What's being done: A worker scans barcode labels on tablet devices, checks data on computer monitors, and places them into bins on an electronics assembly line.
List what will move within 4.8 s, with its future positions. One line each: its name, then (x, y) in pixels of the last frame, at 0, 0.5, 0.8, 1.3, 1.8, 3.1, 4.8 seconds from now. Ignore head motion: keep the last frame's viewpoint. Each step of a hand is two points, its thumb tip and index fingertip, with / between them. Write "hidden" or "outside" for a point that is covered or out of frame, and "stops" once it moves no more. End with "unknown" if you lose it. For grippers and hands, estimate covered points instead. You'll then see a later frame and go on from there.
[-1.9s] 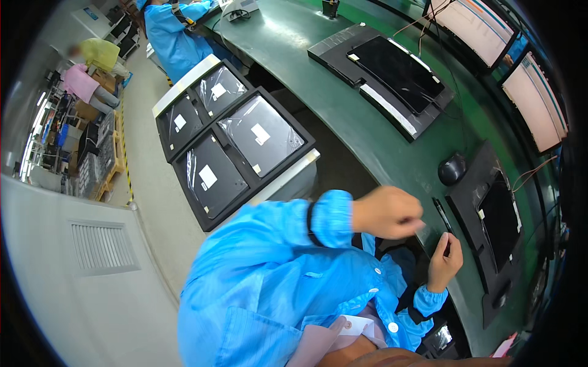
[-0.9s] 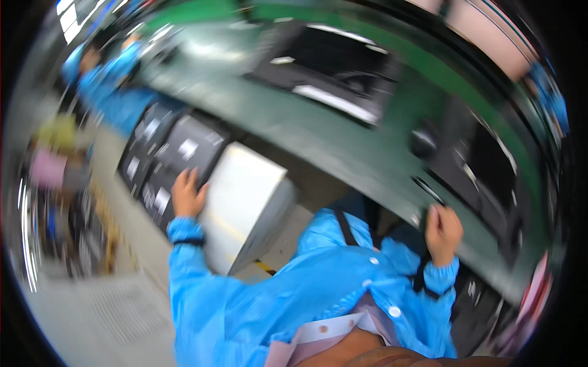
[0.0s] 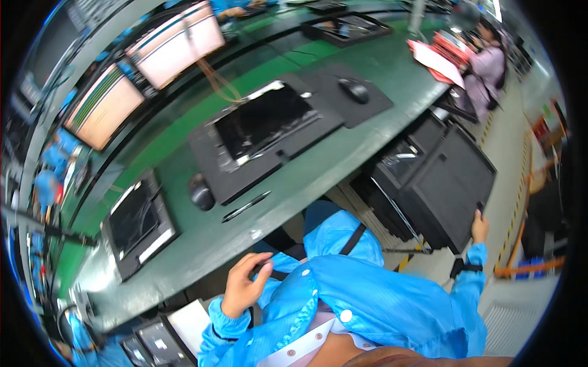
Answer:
black foam tray: (447, 186) (201, 197) (161, 311) (215, 346) (218, 344) (197, 351) (197, 351)
tablet in clear film: (133, 218) (133, 218) (133, 218) (133, 218) (133, 218) (134, 218) (221, 258)
black pen: (246, 206) (246, 206) (246, 206) (246, 206) (246, 206) (246, 206) (273, 259)
black USB cable: hidden hidden hidden hidden hidden (138, 176) (169, 194)
left hand: (270, 267)/(269, 256) (252, 313)/(225, 254) (211, 349)/(209, 335) (247, 345)/(246, 333) (251, 340)/(248, 328) (150, 234)/(130, 217) (240, 274)/(234, 264)
right hand: (478, 210)/(478, 216) (343, 118)/(335, 99) (164, 238)/(146, 223) (170, 198)/(164, 184) (175, 186)/(169, 173) (154, 198)/(157, 189) (248, 268)/(241, 265)

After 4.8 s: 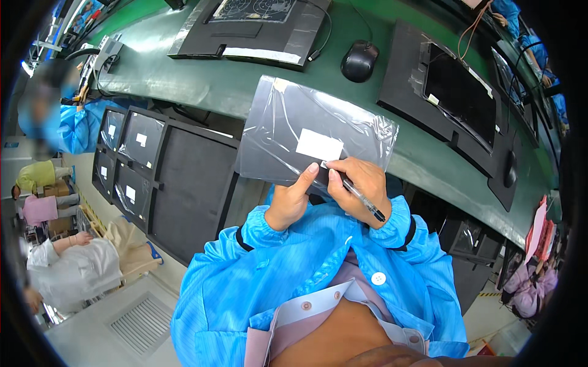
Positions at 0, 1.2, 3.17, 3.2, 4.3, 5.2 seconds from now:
tablet in clear film: (317, 139) (198, 170) (191, 169) stops
tablet in clear film: (461, 95) (461, 95) (461, 95) (461, 95) (461, 95) (310, 34)
black pen: (356, 193) (357, 114) stops
black USB cable: hidden hidden hidden hidden (483, 117) (496, 135)
left hand: (309, 168)/(311, 152) (193, 183)/(172, 179) (283, 80)/(284, 80) (283, 80)/(284, 80) (426, 134)/(434, 102) (301, 80)/(306, 58)
right hand: (331, 176)/(331, 167) (352, 71)/(366, 47) (352, 71)/(364, 48) (352, 71)/(364, 48) (480, 126)/(480, 117) (425, 148)/(426, 135)

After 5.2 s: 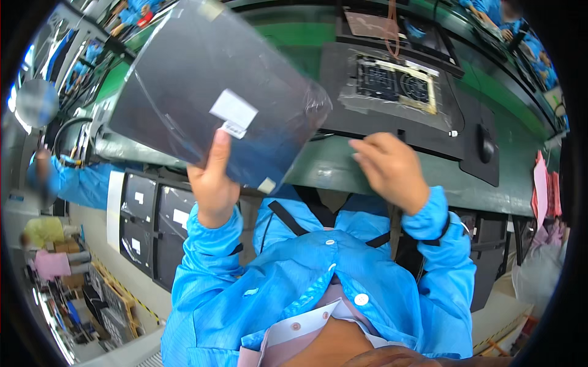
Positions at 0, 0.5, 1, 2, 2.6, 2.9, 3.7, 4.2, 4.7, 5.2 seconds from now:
black foam tray: (172, 239) (172, 239) (172, 239) (172, 239) (172, 239) (182, 238) (156, 227) stops
tablet in clear film: (221, 96) (202, 164) (233, 157) (157, 274) (160, 259) stops
black pen: (322, 137) (359, 165) (312, 191) (314, 149) stops
black foam tray: (400, 35) (400, 35) (400, 35) (400, 35) (400, 35) (400, 35) (400, 35) (316, 25) (346, 29) (413, 42)
tablet in clear film: (370, 26) (370, 26) (370, 26) (370, 26) (370, 26) (370, 26) (370, 26) (370, 26) (370, 26) (396, 31)
tablet in clear film: (424, 39) (424, 39) (424, 39) (424, 39) (424, 39) (424, 39) (424, 39) (424, 39) (424, 39) (482, 43)
left hand: (225, 133)/(229, 113) (207, 175)/(218, 161) (241, 174)/(256, 161) (168, 281)/(173, 273) (194, 259)/(169, 253) (217, 249)/(201, 236) (209, 159)/(207, 146) (249, 31)/(242, 36) (278, 27)/(268, 33) (347, 18)/(351, 29)
right hand: (369, 155)/(366, 143) (310, 161)/(313, 154) (270, 179)/(268, 172) (327, 158)/(330, 143) (337, 178)/(342, 164) (428, 120)/(432, 112) (450, 32)/(452, 31) (472, 61)/(474, 68) (448, 50)/(448, 62) (464, 65)/(468, 76)

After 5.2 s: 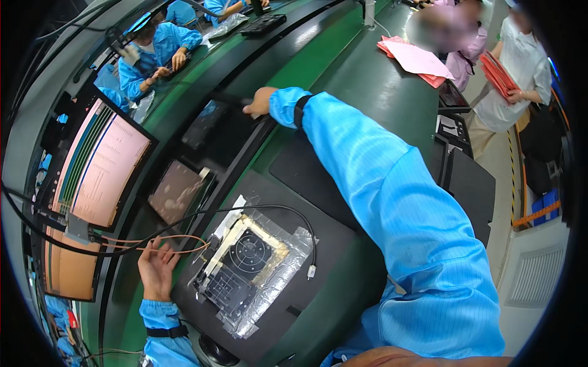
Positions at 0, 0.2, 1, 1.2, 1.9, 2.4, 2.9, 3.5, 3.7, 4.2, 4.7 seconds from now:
black foam tray: (198, 161) (202, 151) (357, 95) (389, 108) (398, 140) stops
tablet in clear film: (176, 193) (182, 185) (339, 93) (375, 107) (359, 112) (366, 311) outside outside outside stops
tablet in clear film: (210, 127) (214, 114) (398, 98) (426, 117) hidden hidden (429, 144) stops
black USB cable: outside outside outside outside outside outside outside (184, 358) outside outside outside
left hand: (148, 244)/(161, 239) (152, 238)/(164, 230) outside/(172, 360) outside outside/(284, 363) outside/(297, 353) outside outside outside stops
right hand: (242, 114)/(256, 111) (251, 89)/(266, 86) (420, 107)/(415, 106) (444, 129)/(438, 127) (368, 85)/(371, 93) (400, 141)/(378, 143) outside (218, 361)/(211, 360) outside outside outside

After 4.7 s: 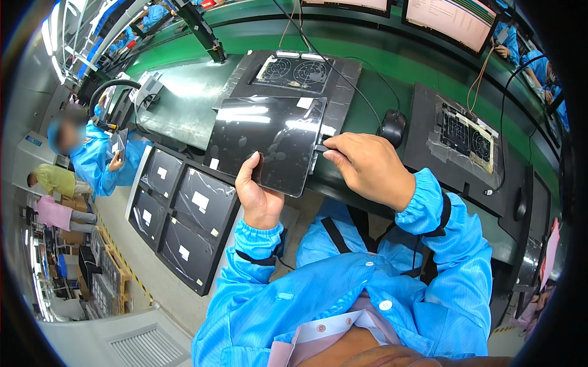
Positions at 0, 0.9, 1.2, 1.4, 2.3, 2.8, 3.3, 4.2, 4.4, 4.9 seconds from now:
tablet in clear film: (266, 144) (297, 74) (297, 74) (297, 78) stops
black USB cable: (372, 110) (363, 66) (372, 83) stops
left hand: (254, 154)/(260, 149) (293, 79)/(305, 74) (298, 94)/(312, 96) (296, 106)/(307, 110) (271, 114)/(253, 92) (369, 173)/(368, 172) (370, 172)/(367, 174) (371, 175)/(368, 175) (370, 175)/(368, 175) (364, 169)/(361, 171)
right hand: (331, 157)/(331, 146) (325, 105)/(319, 89) (328, 106)/(323, 93) (327, 113)/(324, 101) (370, 172)/(369, 144) (512, 203)/(525, 197) stops

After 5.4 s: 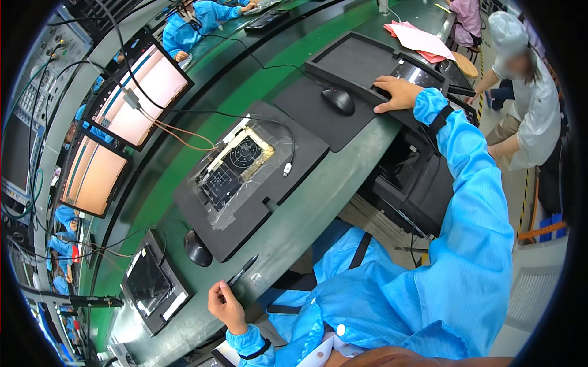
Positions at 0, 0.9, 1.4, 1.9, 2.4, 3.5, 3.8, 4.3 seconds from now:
tablet in clear film: (415, 81) (418, 64) (224, 272) (245, 310) (262, 302) (272, 302) (261, 306) (253, 292)
black USB cable: (293, 147) (293, 147) (289, 148) (284, 150) (252, 216) (237, 221) (245, 218) (255, 214)
left hand: (221, 283)/(224, 284) (225, 282)/(226, 282) (315, 272)/(270, 242) (246, 334)/(243, 331) (256, 329)/(250, 319) (265, 329)/(261, 324) (261, 324)/(255, 318) (235, 312)/(231, 305)
right hand: (376, 101)/(378, 83) (404, 12)/(411, 27) (212, 52)/(245, 115) (298, 180)/(292, 178) (258, 265)/(255, 264) (273, 273)/(265, 275) (262, 272)/(256, 269) (279, 274)/(279, 267)

